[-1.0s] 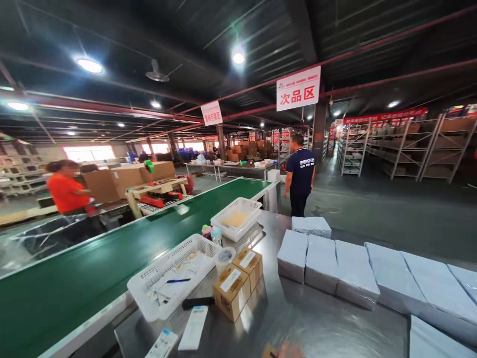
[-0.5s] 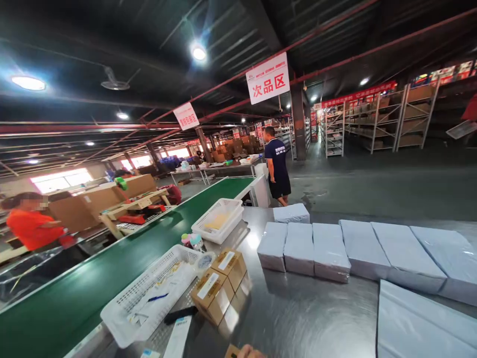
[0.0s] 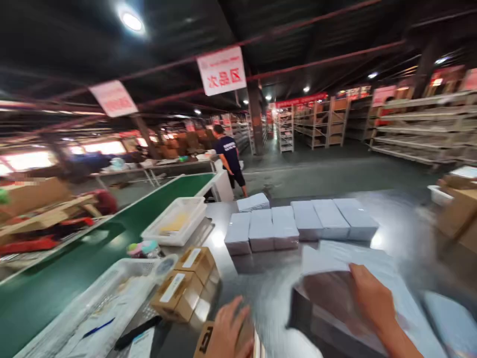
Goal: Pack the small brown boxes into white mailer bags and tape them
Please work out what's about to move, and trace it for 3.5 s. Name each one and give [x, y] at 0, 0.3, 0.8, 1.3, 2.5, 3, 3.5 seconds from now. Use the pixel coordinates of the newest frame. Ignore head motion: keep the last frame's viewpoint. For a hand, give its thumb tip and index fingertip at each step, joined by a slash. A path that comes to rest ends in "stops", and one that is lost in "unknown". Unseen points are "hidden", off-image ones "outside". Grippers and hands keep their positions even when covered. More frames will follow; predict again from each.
small brown printed cardboard box: [218, 342] outside outside outside outside outside hidden
white plastic mailer bag: [339, 303] [302, 344] [273, 329] [236, 240] [237, 271] [221, 321] [221, 333]
left hand: [255, 353]/[254, 320] [285, 318]/[275, 271] [240, 284]/[247, 283] [194, 258]/[201, 264] [215, 311]/[214, 315] outside outside
right hand: [366, 285]/[359, 283] [326, 304]/[319, 310] [307, 302]/[298, 296] [255, 279]/[251, 275] unknown

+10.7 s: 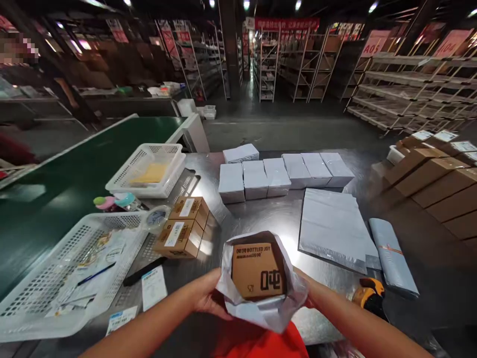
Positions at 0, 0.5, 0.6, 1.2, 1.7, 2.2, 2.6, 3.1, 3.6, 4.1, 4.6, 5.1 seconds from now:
small brown printed cardboard box: [257, 271] [266, 251] [266, 249] [266, 249] [266, 249] [263, 316] [265, 318] [272, 317] [237, 314] [263, 305] hidden hidden
white plastic mailer bag: [261, 306] [260, 272] [261, 272] [262, 264] [261, 265] [265, 332] [256, 344] [262, 340] [263, 320] [255, 326] [249, 319] [251, 321]
left hand: [239, 269]/[246, 290] [234, 243]/[234, 255] [231, 252]/[231, 247] [236, 264]/[237, 259] [229, 257]/[221, 264] [223, 345]/[208, 348] [247, 279]/[247, 284] [256, 311]/[253, 323] [229, 320]/[245, 303] outside/[229, 317] [205, 327]/[215, 321] [204, 321]/[210, 319]

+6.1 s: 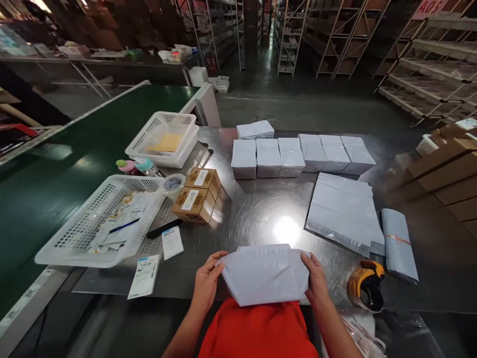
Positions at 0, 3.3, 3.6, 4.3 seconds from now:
yellow tape dispenser with tape roll: [367, 285] [367, 285] [369, 282] [376, 289]
left hand: [225, 261]/[227, 264] [216, 267]/[207, 270] [216, 268]/[206, 269] [214, 264]/[210, 268]

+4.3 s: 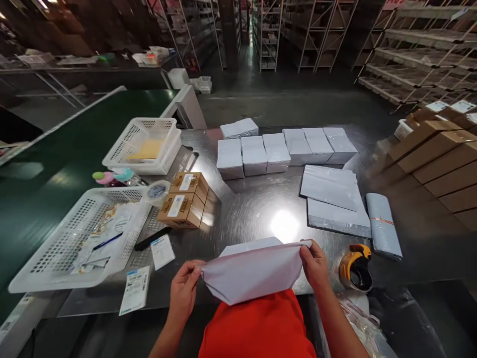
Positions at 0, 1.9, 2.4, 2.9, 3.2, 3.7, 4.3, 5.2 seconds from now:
white plastic mailer bag: [252, 271] hidden [255, 215] [259, 235] [258, 240] [258, 241] [260, 241] [256, 233]
yellow tape dispenser with tape roll: [356, 268] [356, 268] [356, 268] [371, 266] [378, 264] [346, 222] [305, 208] [330, 244]

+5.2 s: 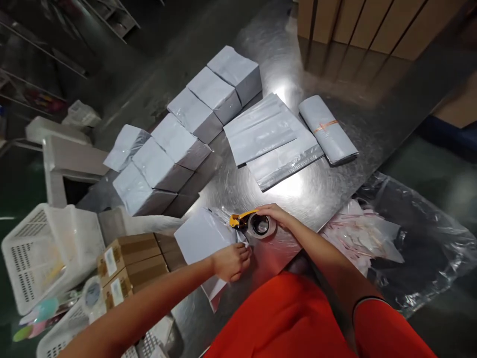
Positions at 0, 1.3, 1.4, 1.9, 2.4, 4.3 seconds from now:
white plastic mailer bag: [210, 247] [218, 256] [219, 257] [207, 254] [216, 242] [177, 278]
yellow tape dispenser with tape roll: [255, 223] [248, 233] [243, 224] [236, 219] [280, 256] [234, 235]
left hand: [244, 271]/[245, 265] [191, 215]/[181, 215] [199, 223]/[186, 219] [244, 276]/[244, 269] [215, 205]/[215, 201] [126, 273]/[139, 254]
right hand: [256, 215]/[254, 212] [253, 232]/[251, 223] [246, 221]/[244, 214] [238, 214]/[235, 209] [289, 253]/[283, 241] [236, 231]/[236, 220]

